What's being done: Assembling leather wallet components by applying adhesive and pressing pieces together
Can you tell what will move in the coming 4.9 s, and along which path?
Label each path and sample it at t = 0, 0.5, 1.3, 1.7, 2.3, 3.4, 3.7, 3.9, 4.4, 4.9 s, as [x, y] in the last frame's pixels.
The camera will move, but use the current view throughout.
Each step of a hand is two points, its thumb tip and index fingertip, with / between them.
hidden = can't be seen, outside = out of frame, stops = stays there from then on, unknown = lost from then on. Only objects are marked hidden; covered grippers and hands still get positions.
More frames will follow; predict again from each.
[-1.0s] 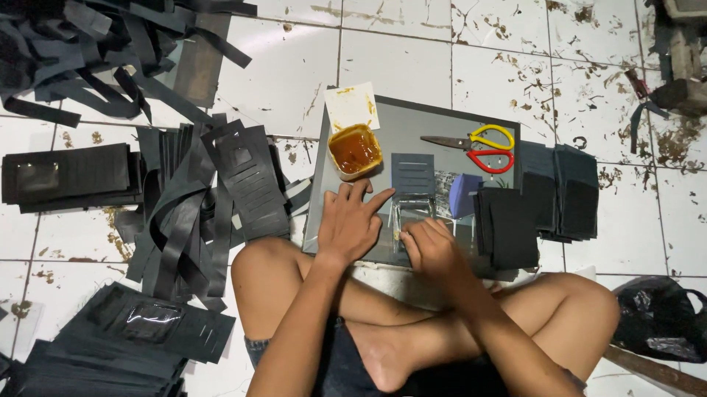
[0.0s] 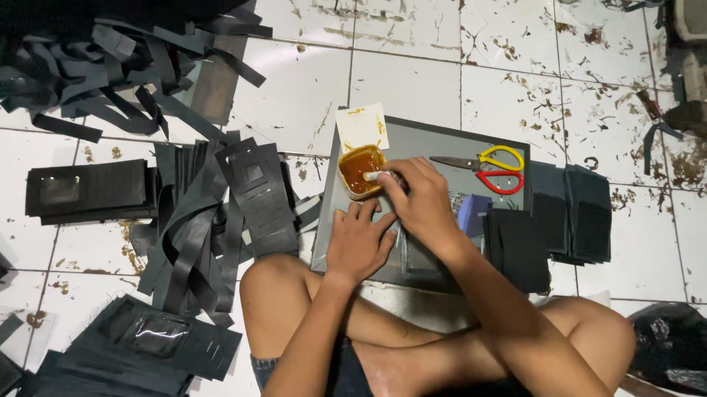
small white glue applicator stick: [377, 175] [382, 173] [446, 278] [409, 282] [422, 279] [430, 273] [417, 283] [443, 273] [433, 276] [438, 281]
right hand: [382, 176]/[385, 170] [383, 176]/[387, 172] [454, 281]/[457, 277] [413, 285]/[417, 282] [426, 278]/[429, 275] [432, 278]/[433, 274] [421, 286]/[424, 289] [446, 280]/[447, 277] [430, 288]/[432, 292] [440, 294]/[442, 287]

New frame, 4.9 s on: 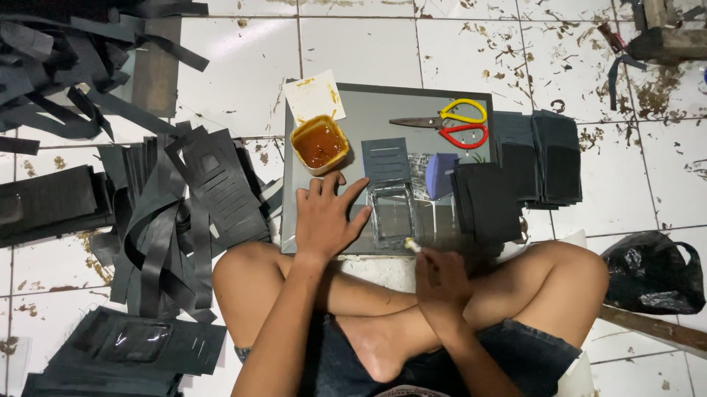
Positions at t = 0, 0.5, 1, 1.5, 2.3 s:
small white glue applicator stick: [415, 247] [382, 260] [435, 206] [430, 116] [426, 126]
left hand: [368, 206]/[363, 178] [370, 206]/[364, 177] [368, 213]/[367, 183] [370, 210]/[368, 178] [354, 201]/[348, 203]
right hand: [419, 260]/[421, 252] [389, 268]/[393, 260] [435, 220]/[443, 221] [427, 132]/[432, 124] [477, 210]/[492, 202]

